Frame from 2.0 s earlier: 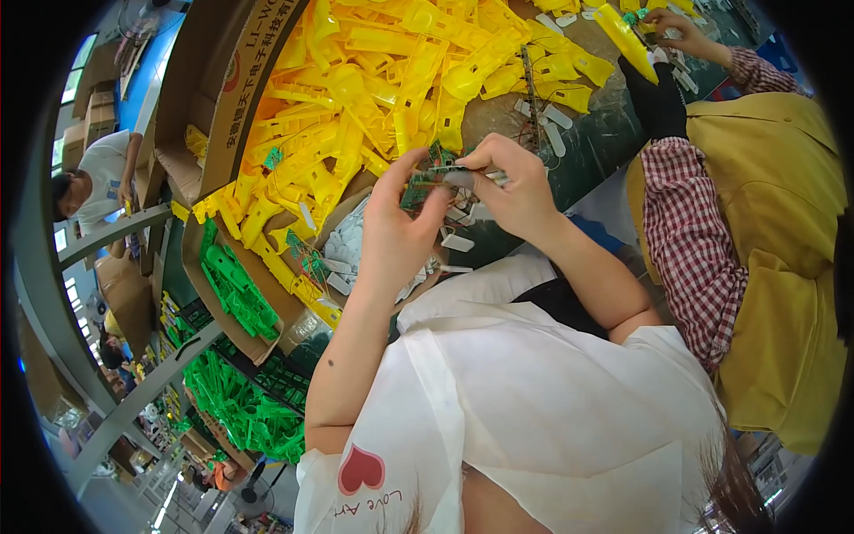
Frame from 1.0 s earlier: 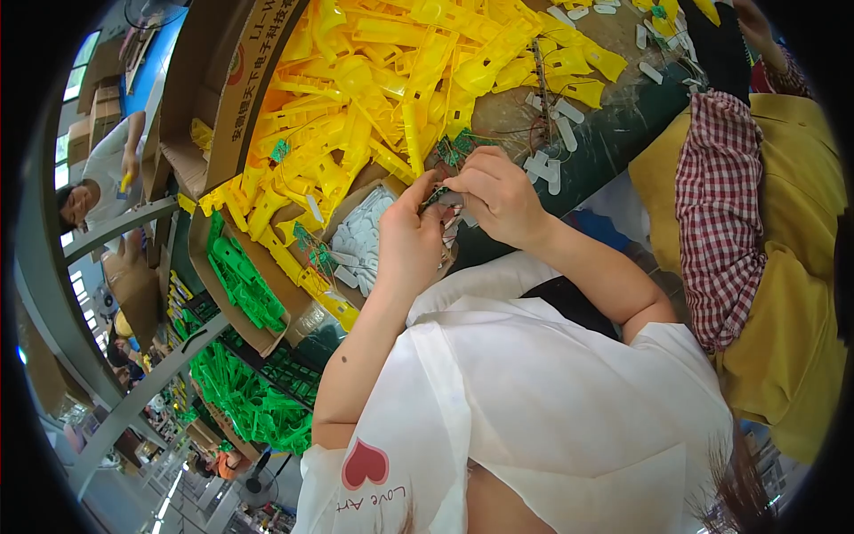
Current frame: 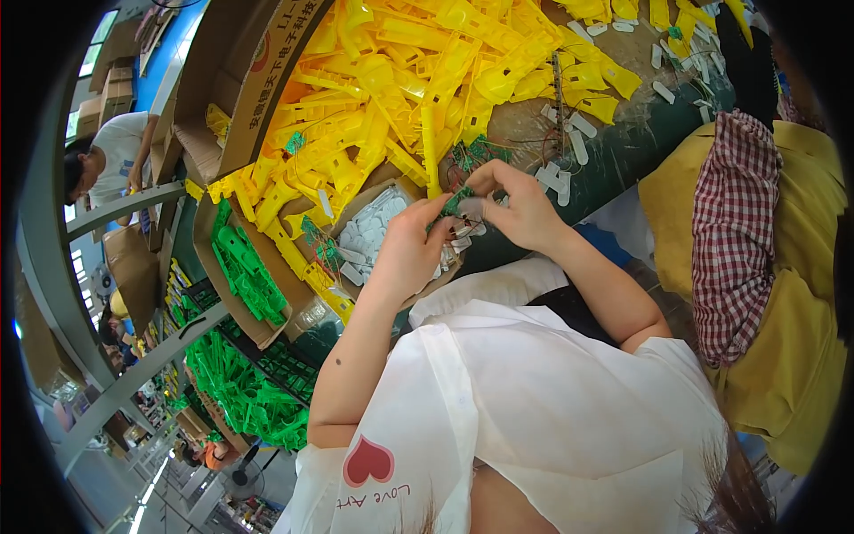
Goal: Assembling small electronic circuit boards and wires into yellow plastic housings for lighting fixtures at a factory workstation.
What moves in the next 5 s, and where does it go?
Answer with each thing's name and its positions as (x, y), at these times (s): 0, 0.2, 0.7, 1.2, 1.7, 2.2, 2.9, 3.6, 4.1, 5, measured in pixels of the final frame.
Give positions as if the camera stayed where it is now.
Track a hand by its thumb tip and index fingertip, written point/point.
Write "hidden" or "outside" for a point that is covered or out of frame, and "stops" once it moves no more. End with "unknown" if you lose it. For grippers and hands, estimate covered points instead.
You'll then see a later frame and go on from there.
green circuit board strip with wires: (455, 202) (450, 199) (457, 203) (449, 202) (443, 195) (440, 207) (430, 212) (439, 204) (452, 200) (454, 192)
left hand: (449, 217)/(455, 201) (447, 215)/(448, 196) (440, 218)/(446, 202) (442, 212)/(434, 159) (437, 201)/(438, 190) (445, 220)/(437, 203) (442, 227)/(430, 204) (436, 217)/(437, 187) (433, 216)/(435, 200) (445, 204)/(439, 201)
right hand: (470, 203)/(473, 190) (468, 202)/(465, 190) (476, 205)/(472, 194) (464, 207)/(457, 193) (470, 199)/(463, 189) (468, 205)/(464, 195) (479, 167)/(475, 145) (460, 207)/(453, 196) (473, 203)/(473, 196) (474, 193)/(474, 183)

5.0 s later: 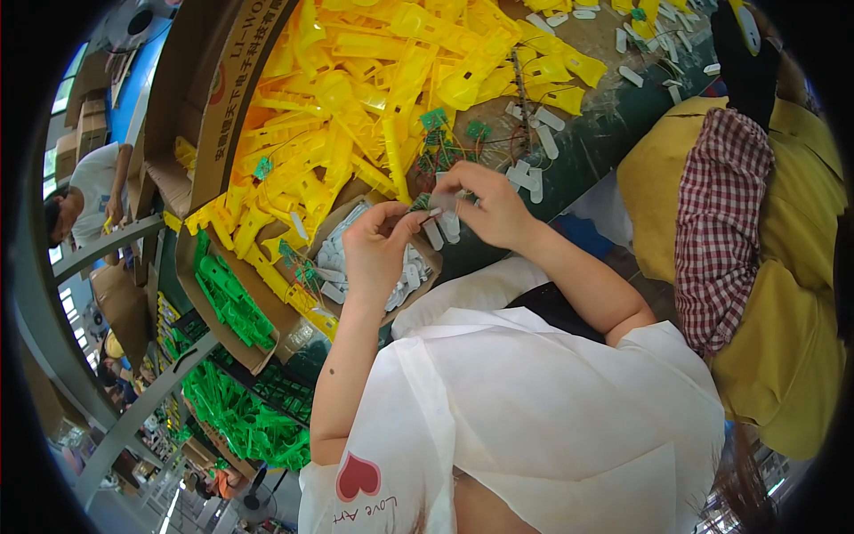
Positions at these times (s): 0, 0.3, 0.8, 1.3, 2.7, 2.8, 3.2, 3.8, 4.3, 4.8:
long green circuit board strip with wires: (520, 93) (524, 91) (461, 150) (448, 188) (418, 208) (423, 204) (412, 203) (399, 227) (424, 193) (414, 210)
left hand: (415, 216)/(409, 213) (416, 200)/(391, 170) (439, 208)/(434, 170) (434, 200)/(429, 171) (420, 227)/(415, 198) (416, 220)/(422, 210) (412, 217)/(406, 187) (423, 240)/(368, 168) (417, 221)/(420, 199) (415, 221)/(411, 201)
right hand: (443, 203)/(442, 192) (522, 93)/(537, 92) (510, 137)/(515, 108) (465, 193)/(456, 173) (452, 202)/(442, 193) (445, 201)/(439, 195) (447, 197)/(445, 193) (478, 134)/(484, 112) (447, 193)/(440, 181) (439, 205)/(441, 198)

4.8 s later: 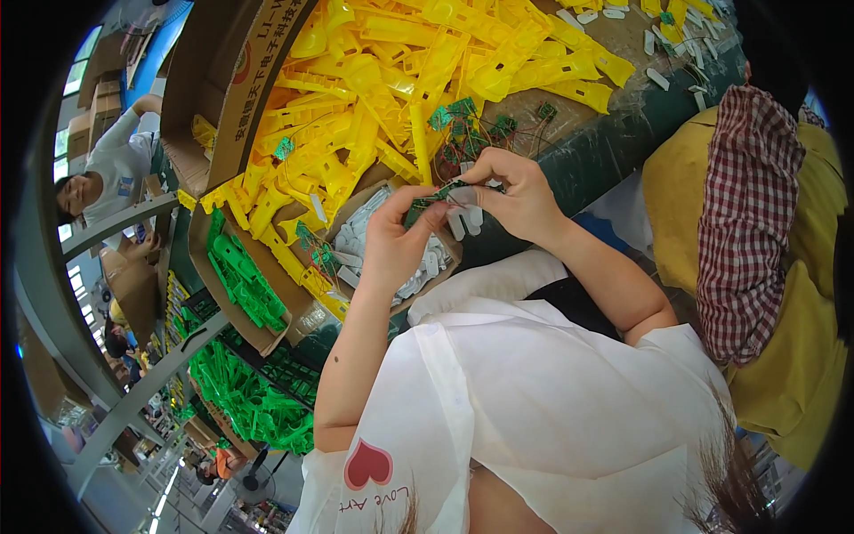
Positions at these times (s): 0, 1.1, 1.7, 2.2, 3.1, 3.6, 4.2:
yellow plastic housing: (326, 294) (326, 294) (326, 294) (326, 294) (310, 287) (323, 275) (355, 286)
left hand: (439, 207)/(436, 187) (438, 206)/(443, 179) (441, 209)/(440, 185) (433, 215)/(432, 169) (328, 286)/(326, 281) (348, 269)/(344, 265) (361, 304)/(359, 295)
right hand: (464, 193)/(467, 185) (474, 188)/(470, 178) (456, 201)/(465, 191) (491, 141)/(498, 107) (489, 179)/(474, 160) (367, 249)/(359, 233) (391, 211)/(396, 205)

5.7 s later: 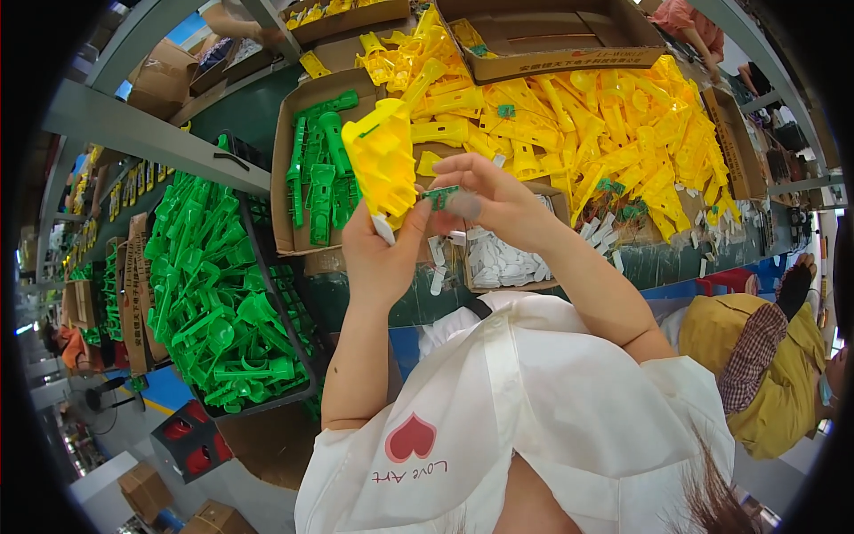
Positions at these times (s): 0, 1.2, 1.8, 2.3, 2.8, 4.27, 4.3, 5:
yellow plastic housing: (383, 163) (412, 195) (437, 213) (430, 217) (438, 214) (442, 210) (441, 210) (475, 218)
small green circuit board with wires: (442, 198) (448, 213) (449, 255) (440, 258) (445, 254) (442, 263) (439, 263) (467, 268)
small white plastic switch cover: (384, 230) (405, 250) (414, 251) (422, 252) (426, 245) (429, 257) (427, 257) (445, 261)
left hand: (426, 206)/(413, 193) (437, 222)/(418, 208) (406, 226)/(446, 216) (416, 250)/(441, 218) (421, 246)/(440, 217) (452, 256)/(442, 232) (451, 256)/(442, 233) (468, 267)/(461, 236)
right hand: (449, 199)/(437, 175) (454, 217)/(464, 218) (460, 258)/(471, 262) (455, 259)/(466, 265) (463, 273)/(464, 244) (470, 258)/(470, 252) (469, 258)/(469, 251) (482, 261)/(466, 243)

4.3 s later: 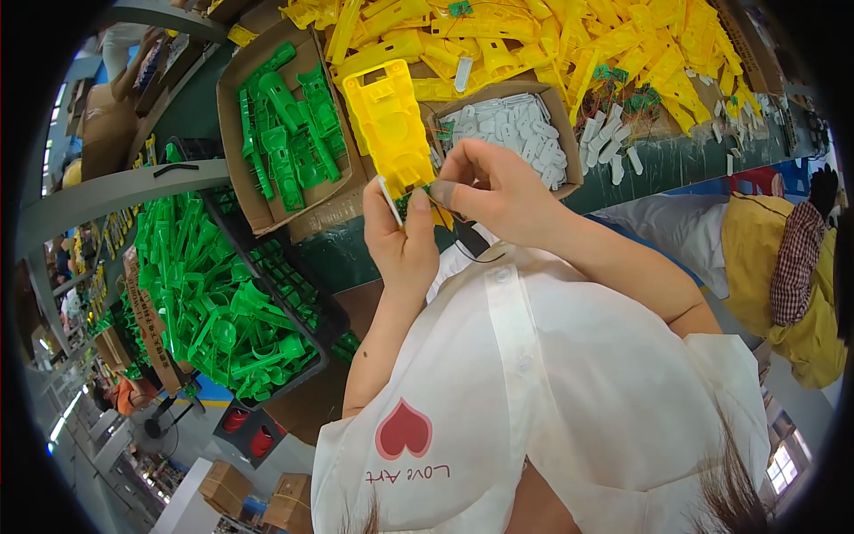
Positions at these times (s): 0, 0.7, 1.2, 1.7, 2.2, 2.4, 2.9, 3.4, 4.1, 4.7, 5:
yellow plastic housing: (395, 140) (438, 139) (446, 140) (427, 130) (451, 130) (455, 140) (434, 140) (435, 136) (455, 139) (417, 142) (428, 152)
small green circuit board with wires: (412, 200) (444, 200) (443, 195) (442, 173) hidden hidden hidden hidden hidden hidden hidden
small white plastic switch cover: (390, 200) (412, 200) (425, 192) (421, 179) (450, 165) (452, 170) (443, 160) (447, 162) (450, 165) (443, 173) (445, 176)
left hand: (418, 193)/(402, 168) (442, 201)/(426, 165) (446, 204)/(445, 162) (446, 186)/(423, 149) (462, 189)/(440, 147) (469, 190)/(463, 151) (447, 188)/(433, 145) (467, 205)/(433, 145) (480, 208)/(463, 150) (412, 162)/(454, 157) (400, 166)/(465, 159)
right hand: (443, 189)/(442, 179) (455, 192)/(433, 172) (452, 196)/(433, 173) (461, 182)/(469, 149) (455, 168)/(464, 170) (451, 155)/(463, 159) (449, 169)/(458, 164) (453, 173)/(464, 167) (452, 178)/(463, 170) (459, 181)/(456, 171) (455, 195)/(459, 179)

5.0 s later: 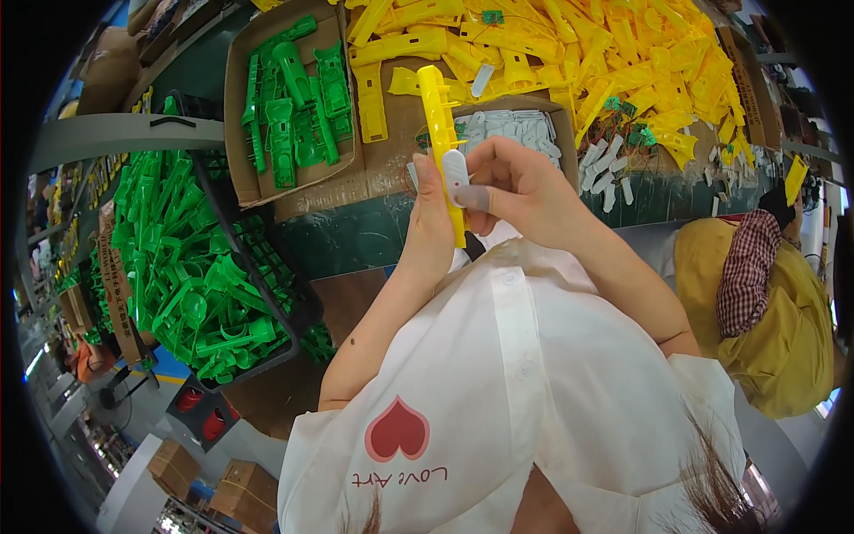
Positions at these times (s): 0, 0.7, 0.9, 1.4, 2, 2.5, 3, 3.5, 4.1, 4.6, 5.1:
yellow plastic housing: (443, 150) (446, 147) (445, 148) (431, 147) (444, 152) (431, 149) (436, 152) (426, 157) (430, 157) (418, 137) (422, 135)
small green circuit board with wires: hidden (450, 192) (454, 188) (447, 195) (451, 189) (447, 200) (449, 200) (435, 198) (435, 196) (438, 178) (438, 192)
small white plastic switch cover: (456, 176) (423, 183) (430, 180) (419, 189) (426, 177) (427, 198) (426, 194) (411, 189) (414, 187) (412, 179) (408, 185)
left hand: (416, 158)/(476, 163) (398, 157)/(468, 146) (402, 160)/(459, 143) (392, 177)/(438, 150) (415, 186)/(452, 164) (420, 206)/(440, 164) (420, 200)/(443, 166) (398, 197)/(430, 167) (406, 195)/(436, 169) (407, 184)/(426, 140) (442, 189)/(434, 156)
right hand: (464, 196)/(469, 182) (476, 208)/(491, 155) (474, 211)/(471, 174) (479, 206)/(454, 179) (465, 209)/(460, 178) (452, 212)/(464, 198) (450, 208)/(468, 201) (455, 220)/(446, 187) (452, 212)/(433, 185) (474, 179)/(472, 158) (467, 192)/(463, 192)

